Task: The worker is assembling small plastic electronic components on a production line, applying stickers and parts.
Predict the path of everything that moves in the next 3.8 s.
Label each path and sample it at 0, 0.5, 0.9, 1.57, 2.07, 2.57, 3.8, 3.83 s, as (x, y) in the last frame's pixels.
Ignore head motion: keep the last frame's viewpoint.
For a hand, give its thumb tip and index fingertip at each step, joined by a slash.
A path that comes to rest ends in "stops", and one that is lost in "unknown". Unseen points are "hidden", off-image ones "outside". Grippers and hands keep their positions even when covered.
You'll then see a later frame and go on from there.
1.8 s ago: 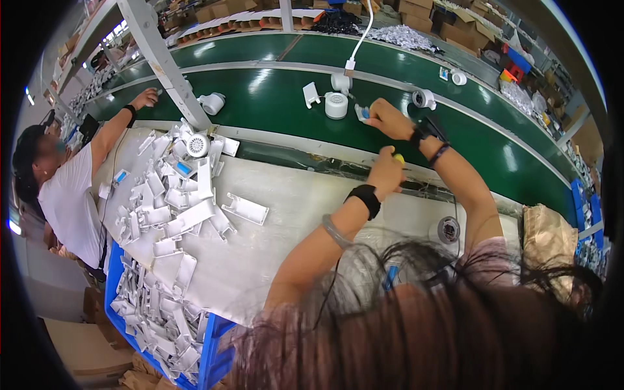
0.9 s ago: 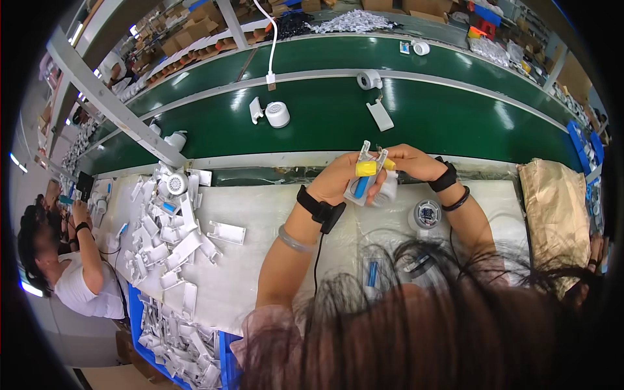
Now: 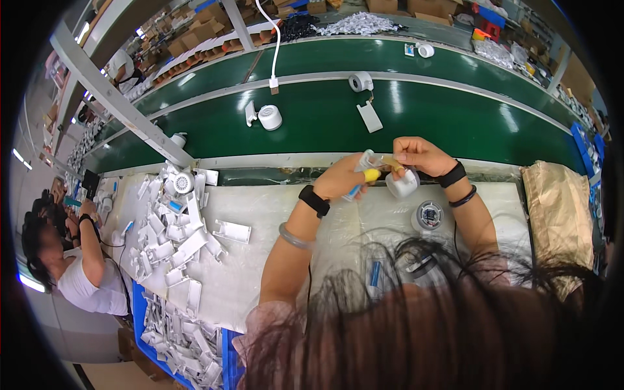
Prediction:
white mini fan with wired battery handle: (382, 177) (380, 165) (365, 161) (373, 165) stops
small flat tan stick tool: (388, 161) (382, 153) (378, 146) (384, 154) (385, 153) (384, 154) (397, 161) (397, 162)
left hand: (378, 176)/(382, 172) (367, 161)/(370, 144) (356, 142)/(363, 145) (365, 155)/(369, 145) (373, 159)/(377, 143) stops
right hand: (397, 156)/(399, 163) (381, 181)/(384, 181) (385, 151)/(389, 145) (386, 154)/(385, 151) stops

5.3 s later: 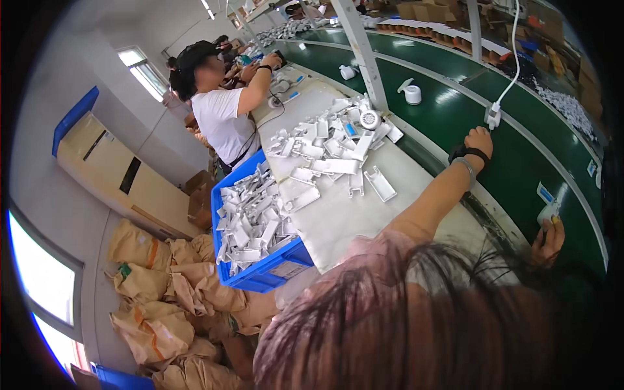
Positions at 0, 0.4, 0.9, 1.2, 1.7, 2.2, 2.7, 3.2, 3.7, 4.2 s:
white mini fan with wired battery handle: (490, 121) (488, 144) (502, 225) (498, 241) (504, 253) (494, 265) (495, 266) (490, 260) (494, 245) (502, 227)
left hand: (484, 138)/(481, 132) (493, 170)/(494, 162) (502, 237)/(511, 233) (499, 256)/(505, 257) (506, 249)/(520, 255) (504, 259)/(525, 257) (499, 263)/(519, 257) (500, 266)/(522, 250) (499, 251)/(516, 239) (500, 231)/(500, 221)
right hand: (545, 230)/(548, 220) (533, 231)/(535, 220) (510, 241)/(518, 216) (501, 249)/(505, 232) (510, 254)/(514, 248) (506, 251)/(510, 247) (501, 253)/(507, 244) (509, 251)/(516, 245) (516, 252)/(519, 246) (508, 249)/(510, 247)

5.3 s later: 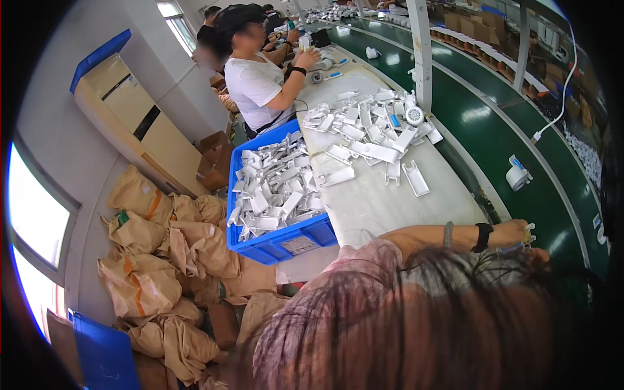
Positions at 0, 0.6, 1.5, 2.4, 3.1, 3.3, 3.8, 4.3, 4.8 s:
white mini fan with wired battery handle: (522, 241) (530, 240) (518, 249) (520, 248) (520, 250) (520, 249) (523, 249) (521, 250) (525, 256)
left hand: (528, 237)/(524, 242) (528, 245)/(528, 245) (523, 238)/(522, 250) (526, 243)/(528, 248) (524, 246)/(527, 248) (523, 246)/(526, 248) (526, 246)/(530, 246) (520, 247)/(532, 240) (521, 253)/(534, 243)

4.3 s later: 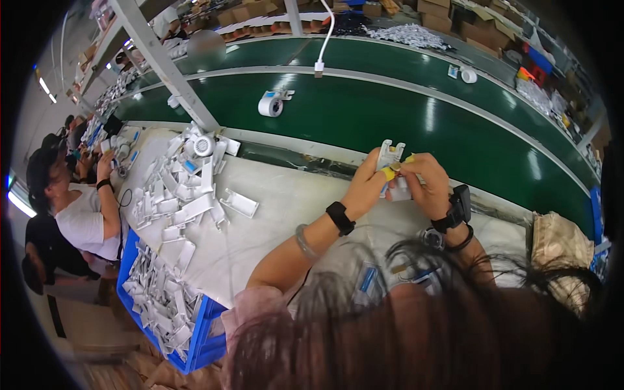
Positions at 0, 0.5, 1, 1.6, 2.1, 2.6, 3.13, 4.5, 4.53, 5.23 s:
white mini fan with wired battery handle: (393, 172) (402, 173) (401, 173) (399, 174) (400, 175) (398, 178) (417, 142) (393, 134) stops
white mini fan with wired battery handle: (432, 241) (432, 241) (432, 241) (432, 241) (432, 241) (432, 241) (432, 241) (408, 185) (406, 185) (398, 174)
small flat tan stick tool: (399, 167) (406, 165) (403, 165) (405, 167) (405, 202) (403, 236) (399, 268) (408, 158) stops
left hand: (390, 171)/(397, 153) (395, 174)/(402, 154) (396, 175)/(401, 154) (399, 178)/(404, 157) (397, 171)/(402, 157) (393, 164)/(401, 160) (412, 255)/(413, 249) (398, 184)/(398, 167) (398, 186)/(401, 171) (389, 163)/(398, 163)
right hand: (409, 173)/(406, 167) (413, 171)/(411, 166) (412, 171)/(410, 166) (408, 173)/(410, 167) (408, 172)/(408, 168) (411, 166)/(413, 165) (424, 152)/(425, 139) (415, 166)/(415, 173) (416, 165)/(415, 173) (411, 168)/(416, 165)

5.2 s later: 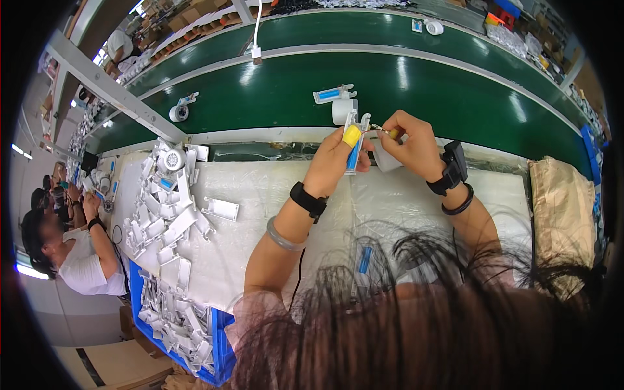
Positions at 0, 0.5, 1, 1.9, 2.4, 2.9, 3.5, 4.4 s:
small flat tan stick tool: (380, 129) (369, 133) (370, 137) (368, 140) (366, 141) (368, 141) hidden hidden
left hand: (358, 134)/(367, 132) (346, 131)/(356, 132) (358, 150)/(366, 129) (362, 149)/(369, 130) (360, 151)/(367, 131) (360, 153)/(367, 130) (370, 148)/(368, 130) (366, 148)/(365, 128)
right hand: (383, 134)/(387, 130) (375, 141)/(374, 130) (377, 145)/(377, 139) stops

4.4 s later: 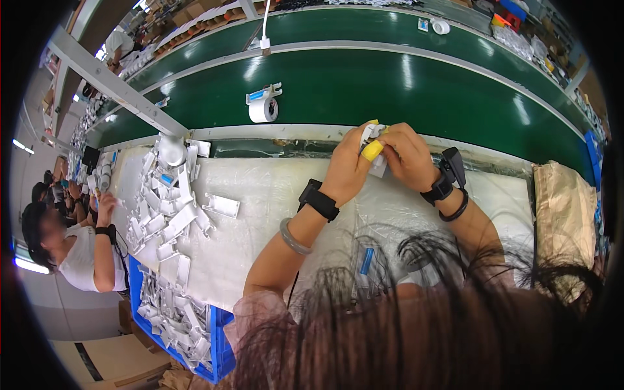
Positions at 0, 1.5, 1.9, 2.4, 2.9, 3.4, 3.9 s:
white mini fan with wired battery handle: (374, 147) (350, 117) (290, 75) stops
white mini fan with wired battery handle: (386, 264) hidden hidden hidden (390, 196) (388, 147) (399, 168)
left hand: (372, 147)/(372, 128) (337, 114)/(333, 105) (382, 153)/(386, 146) (387, 154)/(390, 148) (365, 142)/(369, 130) (381, 170)/(374, 142) (368, 177)/(366, 144)
right hand: (383, 147)/(382, 139) (388, 142)/(388, 139) (409, 255)/(390, 245) (436, 273)/(412, 252) (404, 201)/(400, 167) (391, 153)/(403, 133) (413, 175)/(418, 155)

